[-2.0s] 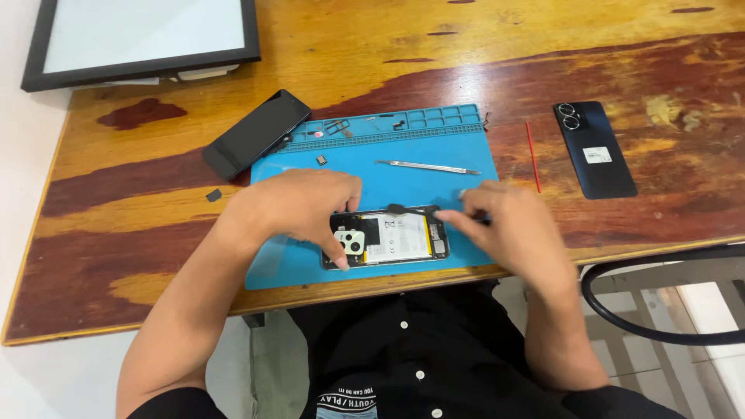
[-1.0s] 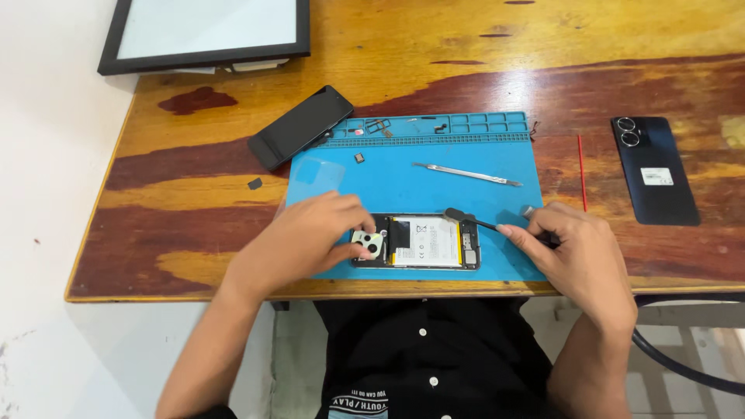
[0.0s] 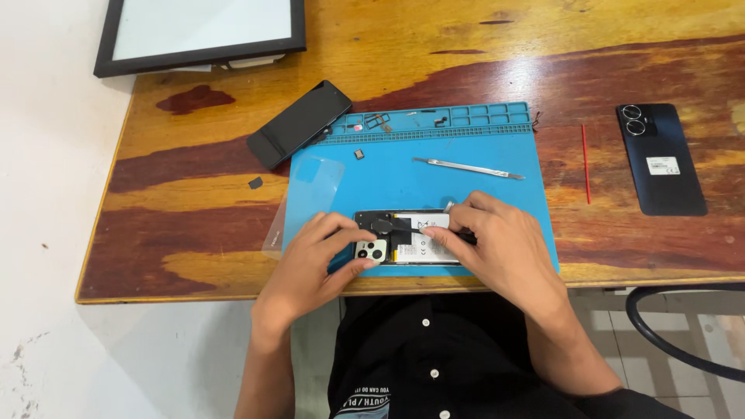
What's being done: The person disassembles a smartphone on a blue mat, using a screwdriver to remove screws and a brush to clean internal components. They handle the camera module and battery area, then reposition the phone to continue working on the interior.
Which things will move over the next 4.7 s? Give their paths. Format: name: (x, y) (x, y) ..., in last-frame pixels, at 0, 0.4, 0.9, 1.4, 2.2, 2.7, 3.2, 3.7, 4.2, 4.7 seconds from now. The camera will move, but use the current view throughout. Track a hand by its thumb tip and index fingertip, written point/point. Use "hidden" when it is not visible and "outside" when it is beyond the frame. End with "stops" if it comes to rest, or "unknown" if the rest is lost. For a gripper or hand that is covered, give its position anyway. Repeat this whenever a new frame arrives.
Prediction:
pale square camera lens cover: (371, 250) (367, 249) (371, 248) (370, 249) (373, 249) (370, 246) (371, 262) (341, 232) (344, 230) (331, 219)
black cleaning brush: (427, 233) (434, 226) (439, 231) (427, 248) (440, 252) (422, 243) (424, 244) (416, 247) (443, 242) (408, 257)
silver precision screwdriver: (451, 207) (461, 203) (467, 205) (449, 225) (461, 229) (458, 226) (455, 223) (440, 230) (466, 223) (425, 235)
left hand: (373, 266)/(371, 237) (367, 262)/(367, 235) (373, 261)/(372, 234) (375, 262)/(372, 234) (385, 278)/(373, 231) (385, 272)/(361, 238) (385, 282)/(362, 247) (361, 243)/(330, 223) (361, 241)/(331, 222) (345, 224)/(322, 212)
right hand: (430, 233)/(453, 227) (437, 225)/(462, 221) (443, 232)/(469, 230) (431, 252)/(458, 248) (447, 252)/(465, 245) (425, 245)/(450, 241) (435, 244)/(456, 237) (418, 252)/(449, 254) (444, 243)/(468, 233) (407, 258)/(431, 252)

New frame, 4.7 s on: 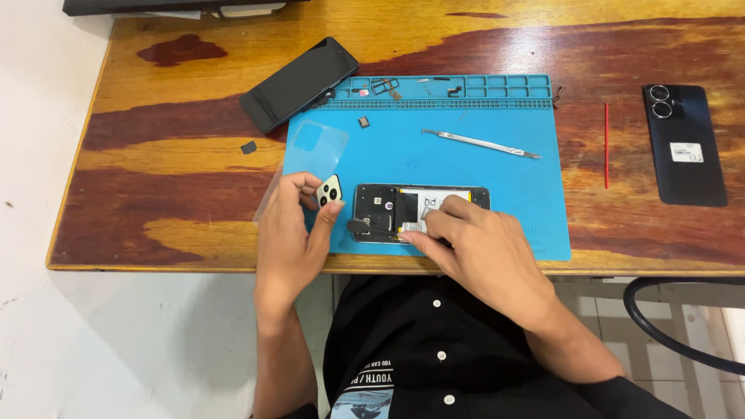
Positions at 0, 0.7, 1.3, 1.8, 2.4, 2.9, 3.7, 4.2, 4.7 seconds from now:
pale square camera lens cover: (329, 192) (331, 194) (312, 186) (322, 181) (326, 181) (334, 182) stops
black cleaning brush: (407, 236) (414, 225) (433, 208) (517, 213) (509, 233) (503, 233) (515, 208) (427, 201) (410, 197)
silver precision screwdriver: (427, 214) (430, 198) (432, 184) (552, 199) (538, 212) (532, 214) (545, 194) (448, 180) (488, 182)
left hand: (343, 198)/(319, 184) (342, 201)/(321, 182) (318, 193)/(309, 172) (332, 192)/(315, 164) (330, 191)/(319, 168) (454, 260)/(449, 234) (453, 250)/(447, 234) (363, 220)/(350, 241) (321, 210)/(317, 250)
right hand: (407, 237)/(432, 233) (416, 223)/(439, 220) (404, 211)/(430, 212) (520, 216)/(550, 225) (513, 233)/(551, 239) (507, 229)/(541, 238) (519, 213)/(552, 224) (427, 202)/(447, 198) (406, 200)/(435, 201)

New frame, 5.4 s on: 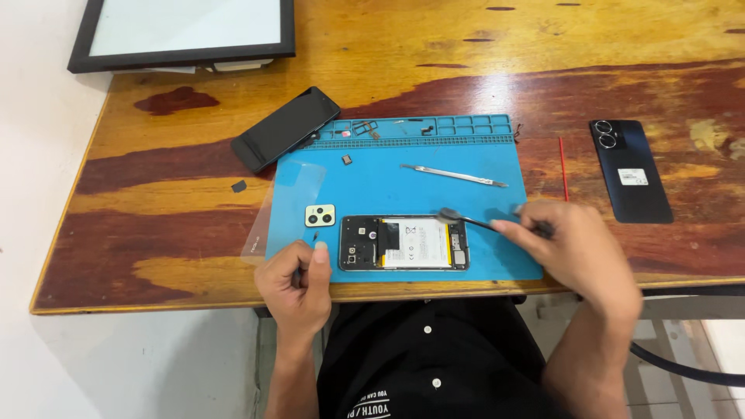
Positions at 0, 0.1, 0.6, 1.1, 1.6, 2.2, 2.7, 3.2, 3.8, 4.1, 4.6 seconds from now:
black cleaning brush: (492, 227) (503, 226) (446, 228) (498, 244) (420, 231) (502, 243) (488, 233) (407, 233) (498, 256) (476, 230) (416, 233)
silver precision screwdriver: (519, 211) (531, 210) (472, 209) (523, 224) (442, 211) (531, 228) (515, 217) (519, 227) (524, 239) (503, 216) (440, 214)
left hand: (322, 245)/(313, 277) (324, 245)/(316, 276) (366, 242)/(347, 259) (373, 244)/(348, 240) (407, 282)/(346, 207) (411, 284)/(357, 217) (413, 284)/(357, 216) (405, 281)/(354, 216) stops
right hand: (495, 222)/(520, 228) (510, 226)/(541, 237) (449, 229)/(474, 234) (504, 243)/(540, 252) (419, 231)/(441, 227) (511, 244)/(545, 254) (491, 234)/(529, 243) (409, 235)/(434, 237) (505, 256)/(546, 267) (479, 232)/(513, 246) (416, 233)/(441, 232)

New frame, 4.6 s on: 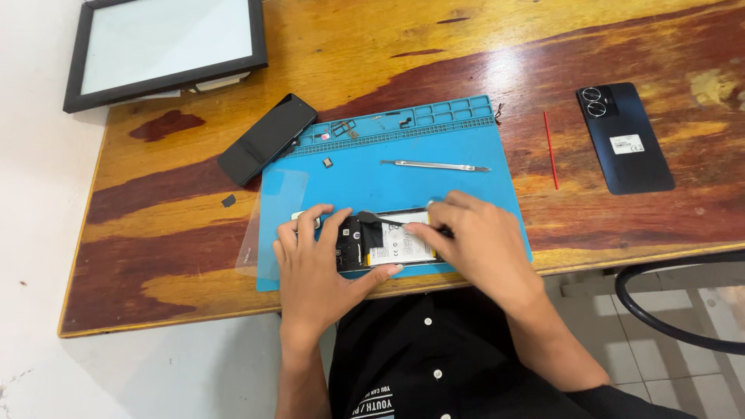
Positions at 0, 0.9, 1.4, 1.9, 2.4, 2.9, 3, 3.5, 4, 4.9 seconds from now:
opened smartphone with exposed battery: (392, 239) (392, 239) (392, 239) (392, 239) (392, 239) (392, 239) (392, 239) (392, 239) (393, 241) (386, 214)
pale square camera lens cover: (306, 220) (310, 222) (349, 250) (346, 252) (349, 255) (290, 222) (294, 213) (308, 219) stops
black cleaning brush: (410, 227) (472, 207) (471, 207) (471, 208) (470, 207) (471, 208) (474, 208) (477, 205) (475, 206) (466, 213)
silver precision screwdriver: (432, 206) (502, 187) (500, 186) (499, 186) (499, 186) (499, 186) (502, 186) (509, 182) (505, 183) (499, 187)
left hand: (399, 272)/(346, 217) (316, 233)/(301, 212) (351, 262)/(339, 237) (348, 261)/(340, 240) (349, 263)/(349, 237) (308, 227)/(284, 213) (309, 221)/(286, 206) (344, 244)/(303, 218) (378, 283)/(336, 221) (387, 210)/(380, 180)
right hand: (409, 228)/(435, 224) (478, 202)/(513, 216) (476, 201)/(511, 216) (476, 202)/(511, 217) (476, 202)/(511, 217) (478, 203)/(512, 216) (479, 202)/(513, 214) (485, 211)/(518, 214) (482, 212)/(509, 211) (475, 221)/(498, 214)

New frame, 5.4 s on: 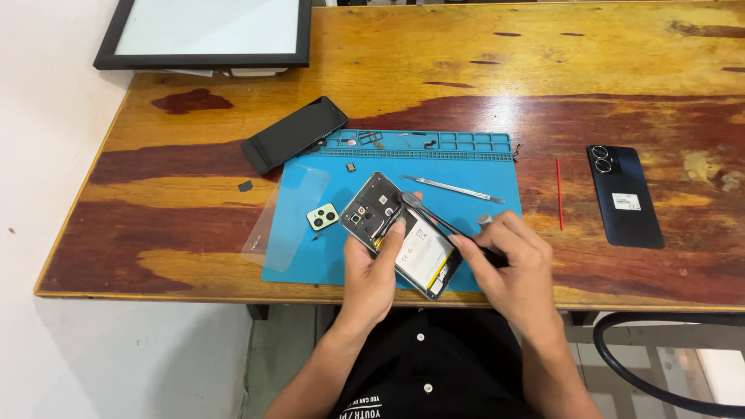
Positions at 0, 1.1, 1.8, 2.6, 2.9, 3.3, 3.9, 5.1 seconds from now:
opened smartphone with exposed battery: (403, 235) (381, 233) (373, 232) (373, 231) (391, 240) (390, 250) (390, 258) (359, 229)
black cleaning brush: (452, 229) (456, 243) (459, 244) (469, 245) (437, 221) (438, 260) (457, 238) (460, 216)
silver precision screwdriver: (485, 221) (491, 238) (497, 243) (503, 238) (472, 216) (473, 247) (488, 225) (529, 257)
left hand: (402, 226)/(408, 202) (390, 226)/(374, 190) (380, 226)/(370, 196) (374, 223)/(368, 193) (400, 235)/(408, 213) (368, 232)/(393, 208) (319, 246)/(390, 208) (387, 234)/(377, 197)
right hand: (456, 239)/(478, 247) (463, 254)/(485, 259) (464, 258)/(487, 261) (476, 256)/(501, 262) (443, 231)/(468, 238) (448, 269)/(477, 276) (456, 245)/(484, 251) (504, 256)/(507, 248)

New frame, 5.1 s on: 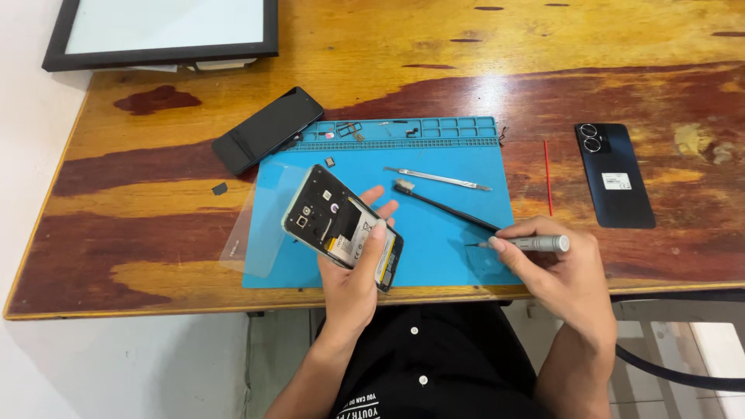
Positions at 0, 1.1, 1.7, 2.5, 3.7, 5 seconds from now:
silver precision screwdriver: (520, 243) (449, 247) (450, 248) (439, 246) (441, 249) (433, 250)
right hand: (495, 244)/(498, 235) (436, 238)/(440, 248) (439, 244)/(444, 239) (430, 264)/(450, 217) (433, 255)/(435, 243) (425, 251)/(424, 239)

